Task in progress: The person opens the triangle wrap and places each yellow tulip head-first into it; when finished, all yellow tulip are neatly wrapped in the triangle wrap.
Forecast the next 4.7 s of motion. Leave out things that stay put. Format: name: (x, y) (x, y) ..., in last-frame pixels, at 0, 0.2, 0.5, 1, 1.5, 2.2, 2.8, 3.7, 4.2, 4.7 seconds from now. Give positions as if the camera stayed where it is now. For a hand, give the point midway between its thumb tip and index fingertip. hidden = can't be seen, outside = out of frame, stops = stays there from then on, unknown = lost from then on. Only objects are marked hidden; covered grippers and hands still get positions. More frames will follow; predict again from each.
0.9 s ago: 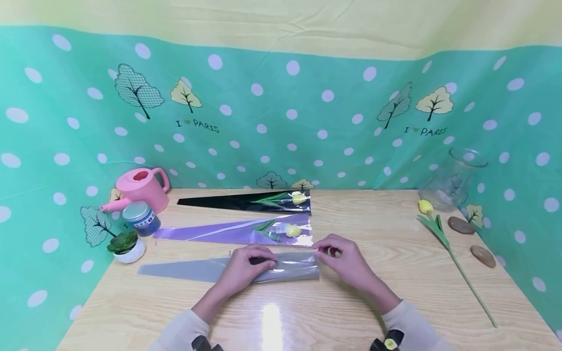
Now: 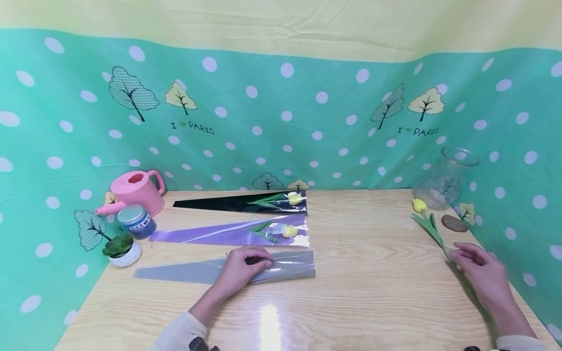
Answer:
yellow tulip with green stem: (445, 251) (445, 251) (445, 251) (432, 231) (401, 226) (359, 238) (339, 248) (338, 249) (327, 250) (321, 249)
right hand: (449, 251) (452, 255) (454, 258) (429, 243) (388, 232) (347, 246) (331, 252) (364, 232) (351, 234) (346, 231)

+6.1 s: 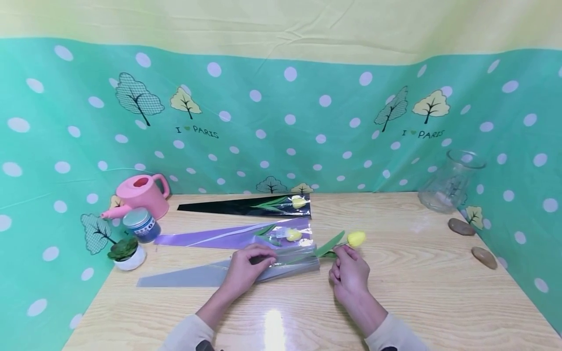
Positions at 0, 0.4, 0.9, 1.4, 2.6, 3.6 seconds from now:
yellow tulip with green stem: (309, 256) (305, 259) (299, 262) (299, 262) (291, 265) (274, 264)
right hand: (334, 249) (329, 251) (345, 232) (350, 242) (339, 258) (314, 263)

